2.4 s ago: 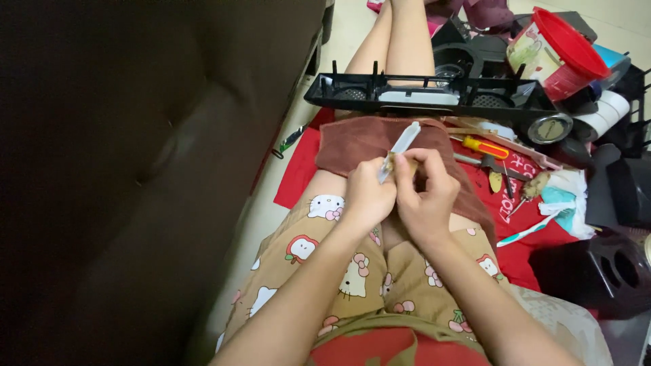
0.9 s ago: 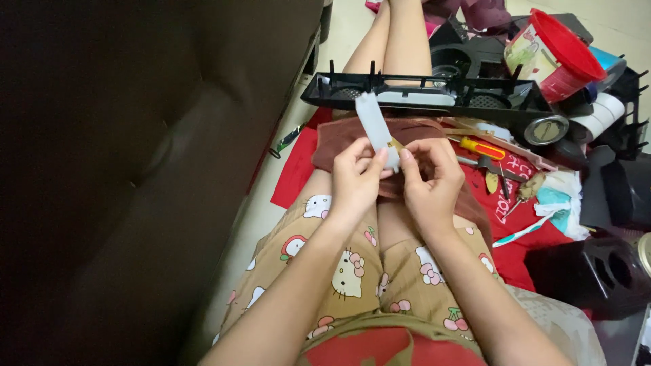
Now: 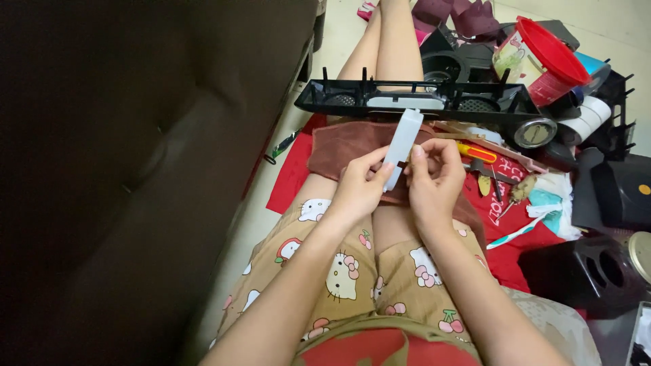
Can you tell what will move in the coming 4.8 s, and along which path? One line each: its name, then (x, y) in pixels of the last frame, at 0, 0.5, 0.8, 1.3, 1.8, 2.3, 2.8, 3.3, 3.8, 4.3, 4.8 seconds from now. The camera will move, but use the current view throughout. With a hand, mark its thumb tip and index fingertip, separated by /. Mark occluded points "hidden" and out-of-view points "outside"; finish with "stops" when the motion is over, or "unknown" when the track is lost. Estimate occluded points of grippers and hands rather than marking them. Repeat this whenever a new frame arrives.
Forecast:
long white plastic piece: (403, 147) (414, 154) (404, 151) (376, 131) (373, 131) (386, 133) (386, 135) (382, 141) (354, 124) (398, 154) (400, 161)
small yellow sandpaper piece: (419, 145) (435, 142) (418, 147) (390, 154) (389, 159) (393, 152) (397, 148) (390, 157) (386, 162) (418, 148) (437, 145)
left hand: (394, 168)/(395, 150) (402, 173)/(406, 158) (396, 167)/(398, 151) (373, 151)/(375, 136) (370, 149)/(371, 135) (380, 153)/(383, 140) (384, 155)/(388, 143) (371, 152)/(382, 150) (351, 137)/(365, 133) (383, 146)/(395, 177) (397, 183)/(392, 181)
right hand: (419, 148)/(419, 149) (442, 138)/(444, 139) (421, 144)/(427, 141) (391, 164)/(399, 159) (395, 173)/(398, 166) (393, 162)/(396, 163) (398, 158)/(398, 155) (392, 167)/(392, 165) (393, 165)/(392, 160) (405, 148)/(415, 154) (429, 137)/(433, 140)

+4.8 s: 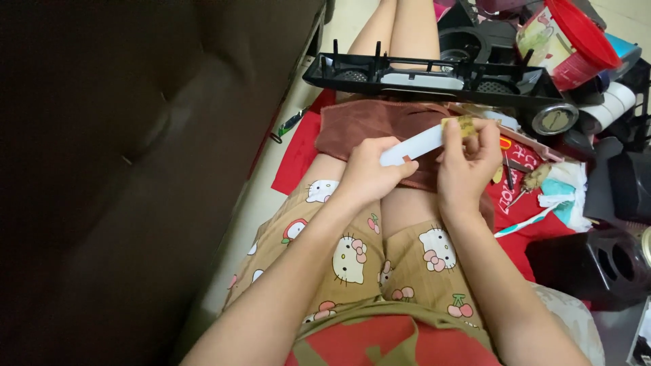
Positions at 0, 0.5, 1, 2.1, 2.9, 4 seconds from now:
long white plastic piece: (419, 143) (427, 151) (452, 145) (415, 84) (434, 98) (417, 135)
small yellow sandpaper piece: (462, 127) (458, 128) (495, 126) (490, 134) (483, 134) (444, 146)
left hand: (415, 166)/(409, 164) (429, 165)/(417, 168) (440, 153)/(430, 160) (405, 64)/(400, 66) (467, 90)/(417, 82) (407, 132)/(421, 148)
right hand: (453, 118)/(457, 122) (443, 124)/(448, 131) (487, 120)/(493, 128) (485, 130)/(486, 136) (480, 127)/(475, 136) (429, 136)/(436, 141)

